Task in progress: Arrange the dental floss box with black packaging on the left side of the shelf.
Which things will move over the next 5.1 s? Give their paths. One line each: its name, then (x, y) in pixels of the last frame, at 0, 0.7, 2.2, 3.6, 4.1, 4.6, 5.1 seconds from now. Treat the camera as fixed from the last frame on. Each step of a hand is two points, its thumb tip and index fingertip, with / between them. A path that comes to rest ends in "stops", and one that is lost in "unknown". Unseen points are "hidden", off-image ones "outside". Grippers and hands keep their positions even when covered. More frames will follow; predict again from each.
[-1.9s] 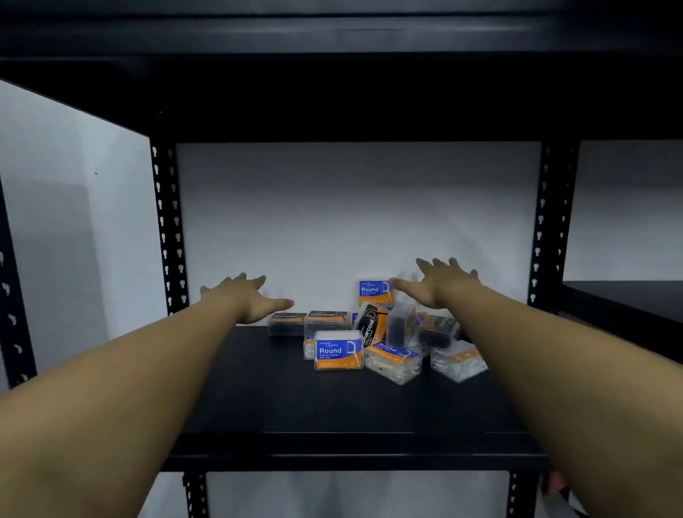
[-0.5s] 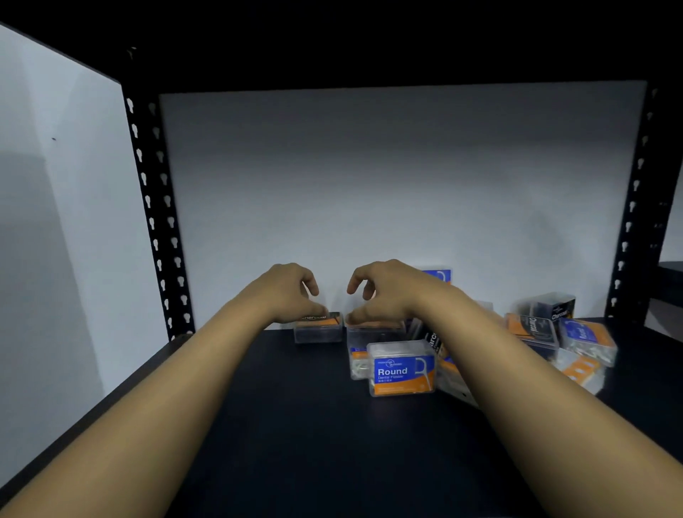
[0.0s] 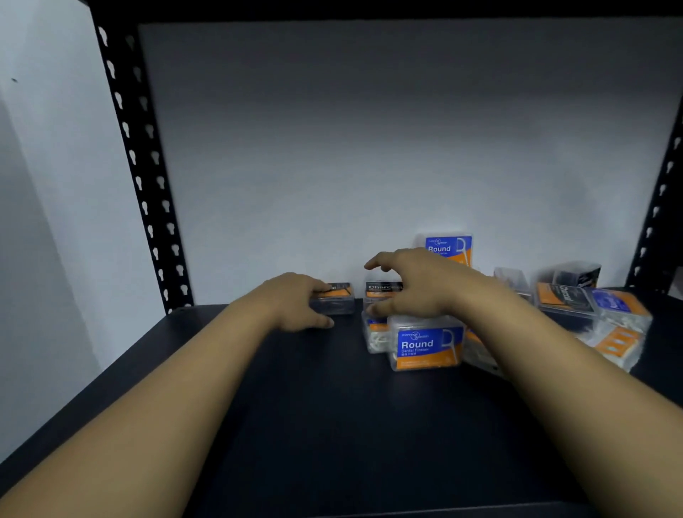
black Charcoal dental floss box: (332, 300) (333, 304) (296, 286) (63, 453) (90, 442) (98, 433) (95, 432)
black Charcoal dental floss box: (385, 296) (383, 291) (376, 269) (241, 449) (210, 452) (181, 460) (162, 474)
left hand: (333, 321)/(331, 284) (336, 316)/(325, 292) (311, 312)/(324, 288) outside/(113, 486) (78, 517)/(126, 438) (90, 499)/(123, 430) (93, 498)/(114, 450)
right hand: (368, 308)/(364, 260) (367, 320)/(354, 265) (358, 291)/(346, 259) (204, 491)/(191, 433) (164, 484)/(193, 413) (135, 497)/(172, 420) (121, 499)/(161, 423)

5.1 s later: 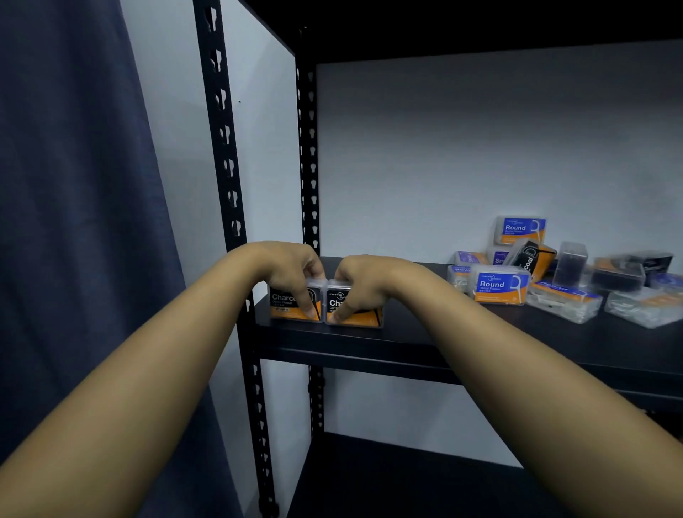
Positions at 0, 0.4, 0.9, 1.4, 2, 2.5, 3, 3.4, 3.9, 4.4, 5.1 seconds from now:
black Charcoal dental floss box: (530, 258) (530, 258) (530, 258) (530, 258) (530, 258) (530, 258) (524, 265) (528, 262) (546, 237) (558, 227) (573, 220)
black Charcoal dental floss box: (617, 273) (617, 273) (617, 273) (617, 273) (617, 273) (617, 273) (617, 273) (618, 277) (620, 258) (622, 238) (630, 222)
left hand: (315, 316)/(321, 300) (318, 321)/(319, 304) (331, 277)/(337, 252) (416, 265)/(408, 243) (535, 254)/(520, 237) (551, 257)/(544, 231) (534, 273)/(521, 246) (535, 266)/(525, 253) (565, 235)/(546, 217) (571, 233)/(570, 209) (587, 236)/(591, 211)
right hand: (328, 319)/(339, 294) (327, 321)/(338, 293) (363, 285)/(366, 254) (477, 258)/(478, 234) (600, 248)/(595, 232) (630, 256)/(624, 243) (617, 260)/(613, 251) (618, 261)/(623, 272) (612, 268)/(612, 246) (615, 256)/(607, 224) (615, 231)/(612, 207)

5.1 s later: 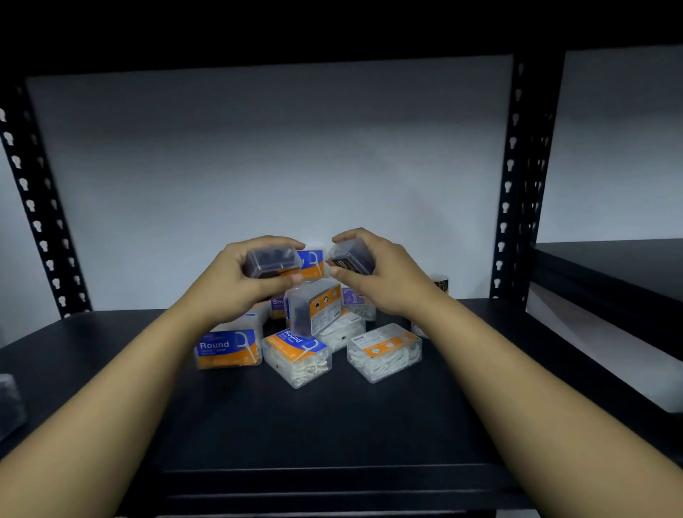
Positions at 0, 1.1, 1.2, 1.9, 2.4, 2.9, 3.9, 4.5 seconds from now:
black Charcoal dental floss box: (273, 263) outside outside outside outside outside hidden outside
black Charcoal dental floss box: (351, 257) (62, 266) (31, 274) outside outside outside outside outside
left hand: (297, 280)/(303, 250) (1, 310)/(27, 272) outside outside outside outside outside outside
right hand: (332, 270)/(335, 242) (87, 289)/(84, 247) (63, 297)/(63, 258) (20, 378)/(37, 351) (24, 421)/(43, 392) (7, 435)/(25, 402) (11, 433)/(49, 403) outside

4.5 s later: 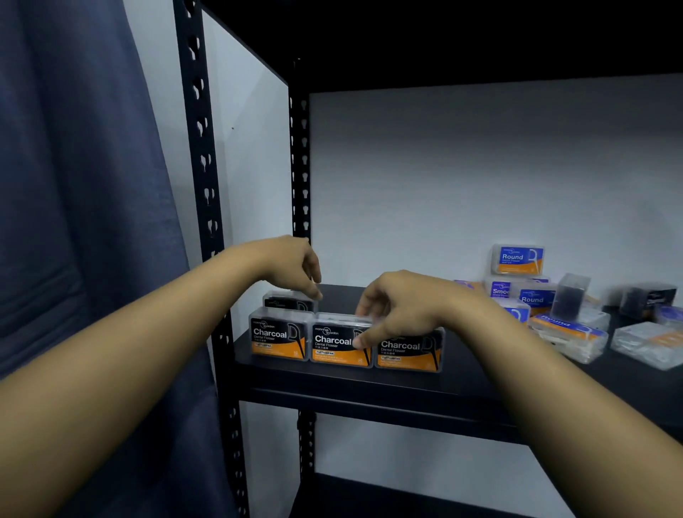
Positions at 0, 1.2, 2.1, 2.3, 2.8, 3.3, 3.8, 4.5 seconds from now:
left hand: (324, 296)/(320, 284) (407, 284)/(404, 283) (582, 279)/(570, 274) (606, 269)/(593, 263) (604, 278)/(589, 271) (585, 282)/(584, 274) (552, 273)/(607, 282) (583, 279)/(569, 270)
right hand: (353, 344)/(358, 319) (467, 286)/(464, 272) (635, 286)/(630, 270) (650, 288)/(645, 273) (650, 289)/(638, 277) (665, 296)/(637, 282) (646, 293)/(630, 282) (638, 297)/(629, 284)

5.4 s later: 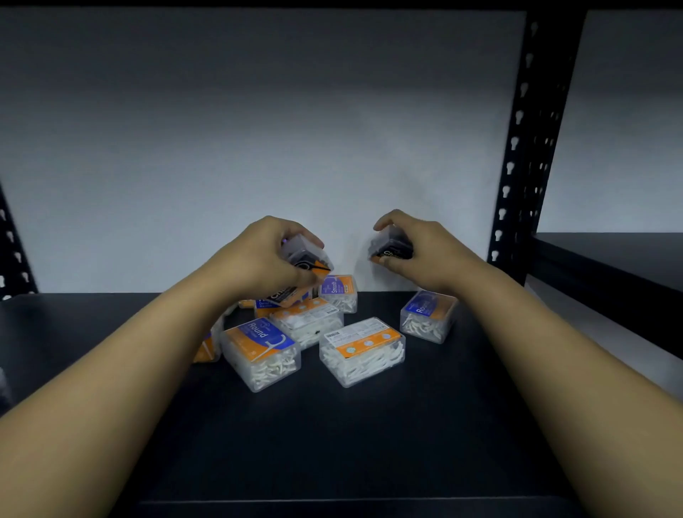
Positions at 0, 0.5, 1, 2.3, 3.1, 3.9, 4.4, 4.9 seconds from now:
black Charcoal dental floss box: (301, 267) (301, 245) (225, 234) outside outside outside outside outside
black Charcoal dental floss box: (391, 247) (372, 242) (296, 226) outside outside outside outside outside
left hand: (319, 278)/(323, 245) (315, 264)/(323, 235) (250, 260)/(251, 227) outside outside outside outside outside
right hand: (381, 261)/(378, 230) (360, 261)/(352, 233) (279, 250)/(278, 215) outside outside/(0, 346) outside outside outside

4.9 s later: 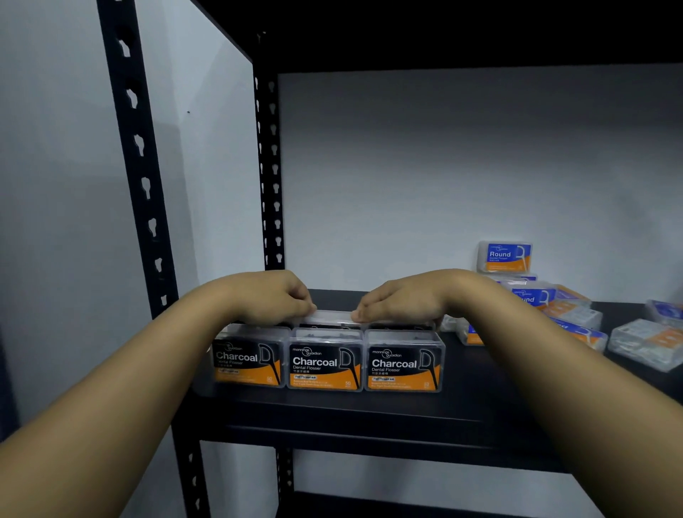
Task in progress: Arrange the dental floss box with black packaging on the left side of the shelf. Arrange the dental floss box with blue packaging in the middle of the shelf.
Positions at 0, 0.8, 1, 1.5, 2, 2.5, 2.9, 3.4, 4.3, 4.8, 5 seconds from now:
black Charcoal dental floss box: (249, 360) (249, 360) (249, 360) (235, 371) (233, 379) (231, 381) (232, 383) (232, 387) (236, 366) stops
black Charcoal dental floss box: (326, 361) (326, 361) (326, 361) (312, 367) (306, 371) (303, 374) (303, 374) (303, 374) (302, 374) (302, 374) hidden
black Charcoal dental floss box: (403, 362) (403, 362) (403, 362) (389, 379) (385, 384) (384, 390) (384, 390) (385, 390) (386, 379) stops
black Charcoal dental floss box: (329, 319) (325, 326) (325, 326) (309, 331) (307, 335) (303, 334) (302, 334) (302, 334) (311, 333) (311, 333) hidden
black Charcoal dental floss box: (399, 324) hidden hidden hidden hidden hidden hidden hidden hidden (381, 336) (381, 336)
left hand: (315, 305)/(311, 320) (319, 298)/(296, 334) (319, 303)/(307, 326) (309, 312)/(291, 331) (307, 313)/(288, 336) (299, 312)/(286, 337) (297, 311)/(284, 335) (295, 307)/(281, 337) (307, 315)/(291, 337) (450, 288)/(434, 289) (520, 291)/(496, 287)
right hand: (348, 314)/(356, 329) (338, 306)/(347, 328) (331, 314)/(348, 333) (315, 318)/(346, 341) (314, 318)/(348, 343) (311, 323)/(345, 345) (313, 323)/(348, 349) (313, 323)/(343, 347) (317, 308)/(338, 324) (469, 288)/(481, 293) (519, 294)/(530, 293)

